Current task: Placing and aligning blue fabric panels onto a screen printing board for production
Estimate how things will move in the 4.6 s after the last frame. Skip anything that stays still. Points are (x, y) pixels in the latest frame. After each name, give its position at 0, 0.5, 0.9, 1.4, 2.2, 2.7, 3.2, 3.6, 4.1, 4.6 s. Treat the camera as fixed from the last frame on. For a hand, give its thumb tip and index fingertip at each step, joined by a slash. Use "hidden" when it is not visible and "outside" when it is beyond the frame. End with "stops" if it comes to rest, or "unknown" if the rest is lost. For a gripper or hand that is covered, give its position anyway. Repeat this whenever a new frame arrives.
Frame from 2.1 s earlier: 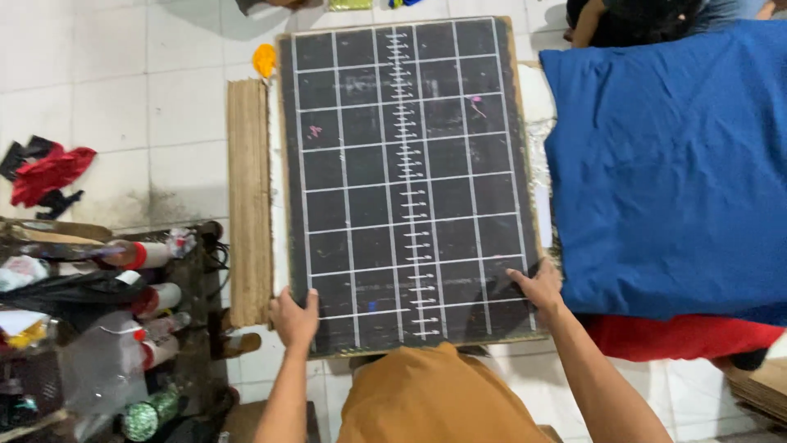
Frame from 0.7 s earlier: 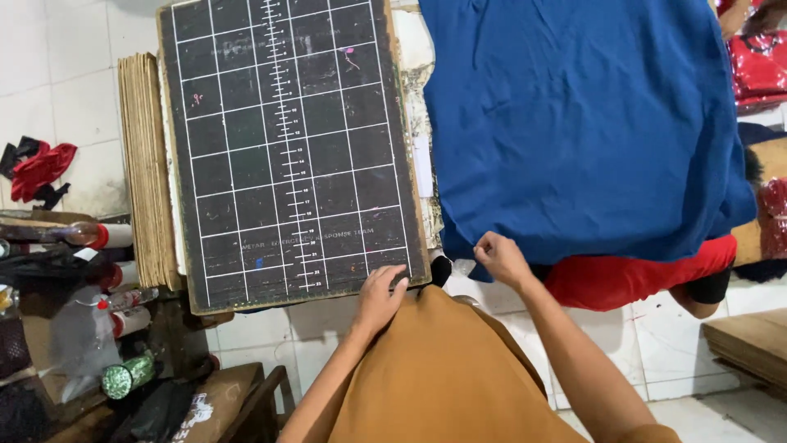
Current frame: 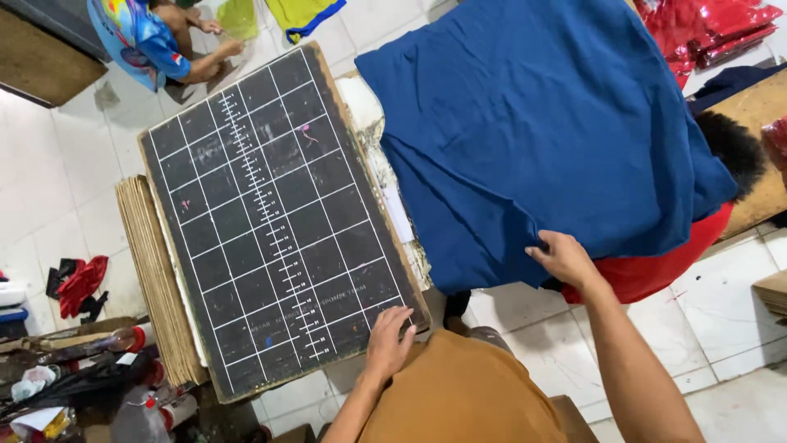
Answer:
blue fabric shirt panel: (541, 141) (526, 64) (204, 322) (92, 421) (115, 236) (163, 127) (122, 93) (215, 129) (146, 50) (212, 134)
left hand: (411, 326)/(412, 310) (349, 334)/(349, 315) (220, 433)/(147, 406) outside outside outside outside (145, 215)/(160, 225) (4, 128)/(21, 142) (159, 235)/(170, 244)
right hand: (528, 244)/(544, 244) outside (158, 428)/(148, 430) (180, 432)/(187, 419) unknown

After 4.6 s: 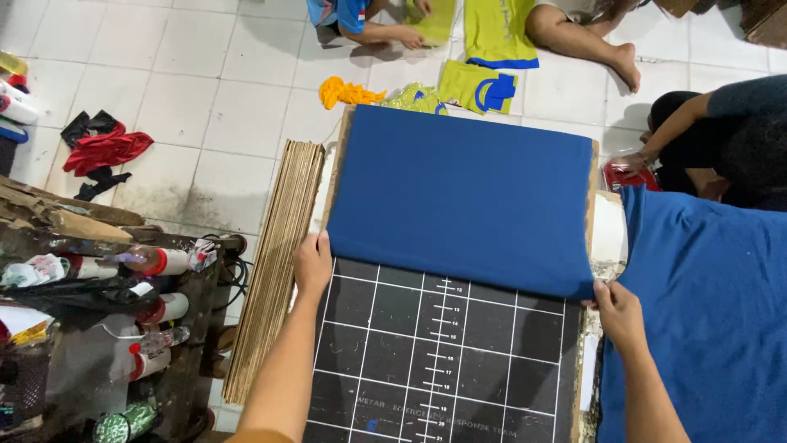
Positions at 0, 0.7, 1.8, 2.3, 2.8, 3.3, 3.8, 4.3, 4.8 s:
blue fabric shirt panel: (462, 178) (456, 248) (447, 268) (445, 291) (442, 311) (438, 326) (438, 330) (437, 329) (438, 337)
left hand: (323, 232)/(323, 244) (299, 350)/(302, 364) (288, 377)/(289, 399) (283, 404)/(284, 432) (278, 432)/outside outside outside outside outside
right hand: (593, 283)/(590, 297) (583, 406)/(583, 425) (564, 439)/outside outside outside outside outside outside outside

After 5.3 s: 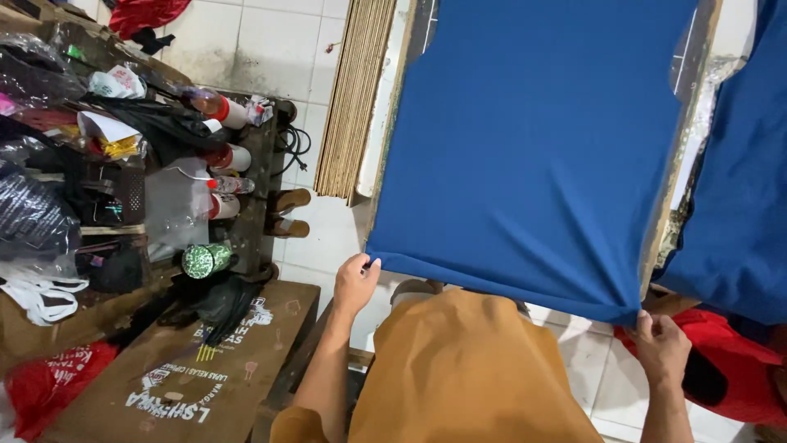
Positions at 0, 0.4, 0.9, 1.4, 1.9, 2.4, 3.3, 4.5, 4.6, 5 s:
blue fabric shirt panel: (529, 141) (530, 118) (530, 128) (534, 114) (535, 115) (541, 95) (548, 88) (544, 101) (543, 104) (528, 125)
left hand: (376, 261)/(361, 275) (375, 271)/(371, 271) (445, 239)/(436, 204) (443, 223)/(432, 186) (466, 179)/(457, 143) (466, 177)/(458, 139) outside (455, 118)/(431, 88) (438, 172)/(415, 141) (454, 229)/(439, 190)
right hand: (641, 314)/(642, 333) (608, 320)/(610, 320) (572, 242)/(582, 216) (646, 169)/(667, 149) (670, 69)/(691, 45) outside outside (502, 157)/(495, 125) (492, 224)/(482, 194) (508, 258)/(510, 227)

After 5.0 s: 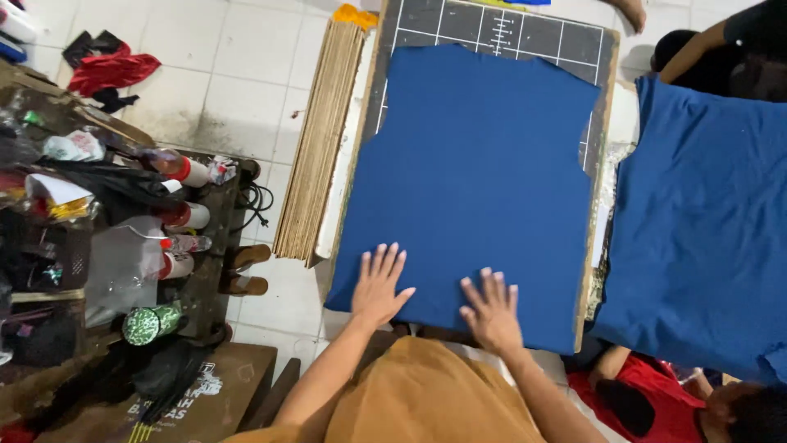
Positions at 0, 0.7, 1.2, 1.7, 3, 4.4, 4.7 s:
blue fabric shirt panel: (472, 193) (478, 200) (467, 211) (453, 196) (412, 175) hidden hidden
black gridded printing board: hidden hidden hidden (292, 156) (275, 199) (498, 163) (491, 161)
left hand: (412, 286)/(397, 250) (411, 304)/(386, 272) (312, 282)/(279, 266) (271, 228)/(279, 224) (225, 336)/(241, 355) (354, 257)/(342, 257) (349, 260)/(335, 252)
right hand: (463, 312)/(463, 282) (519, 346)/(538, 313) (420, 309)/(442, 274) (408, 303)/(437, 262) (388, 253)/(394, 219) (638, 303)/(631, 329) (622, 304)/(613, 319)

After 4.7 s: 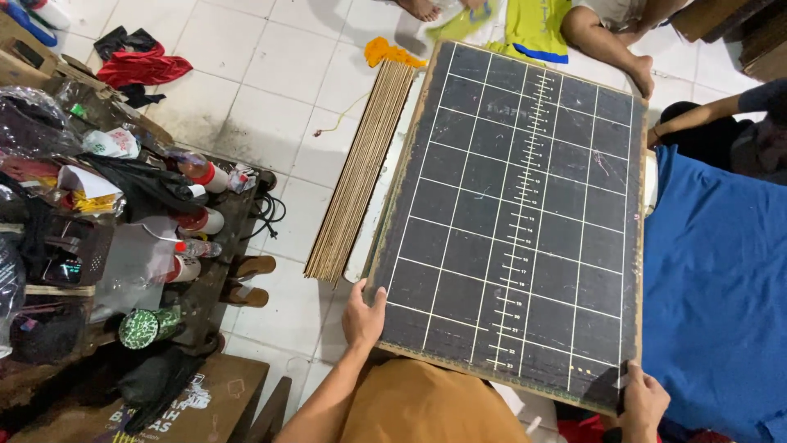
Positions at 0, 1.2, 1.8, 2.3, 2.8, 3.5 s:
black gridded printing board: (521, 209) (515, 223) (507, 216) stops
blue fabric shirt panel: (726, 295) (726, 295) (726, 295) (726, 295) (699, 301) (726, 297)
left hand: (382, 290)/(365, 280) (373, 346)/(355, 302) (388, 282)/(362, 263) (385, 273)/(366, 261) (494, 340)/(479, 319) (731, 409)/(721, 386)
right hand: (634, 360)/(623, 374) (562, 403)/(592, 370) (571, 340)/(596, 347) (606, 358)/(617, 350) (768, 427)/outside outside

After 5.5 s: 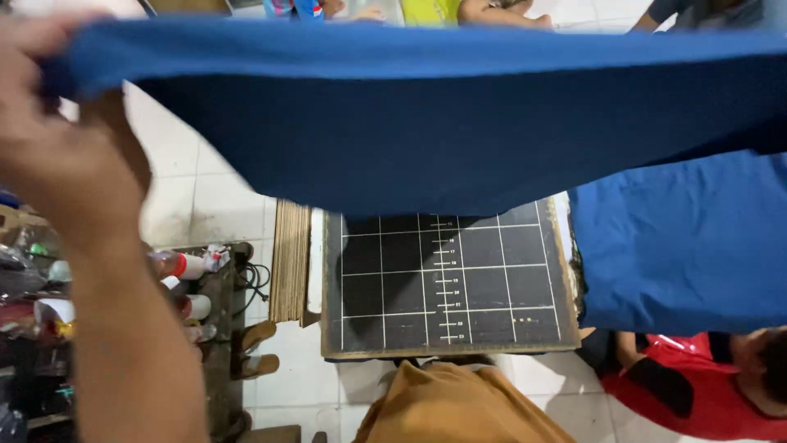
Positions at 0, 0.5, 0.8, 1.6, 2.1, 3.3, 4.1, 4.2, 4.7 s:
blue fabric shirt panel: (418, 117) (426, 82) (434, 2) (428, 123) (437, 168) (437, 204) (442, 220) stops
left hand: (109, 34)/(95, 49) outside outside (325, 168)/(325, 184) (331, 255)/(333, 276) (329, 301)/(331, 325) (329, 320)/(328, 346) (328, 316)/(326, 343) (371, 161)/(385, 147)

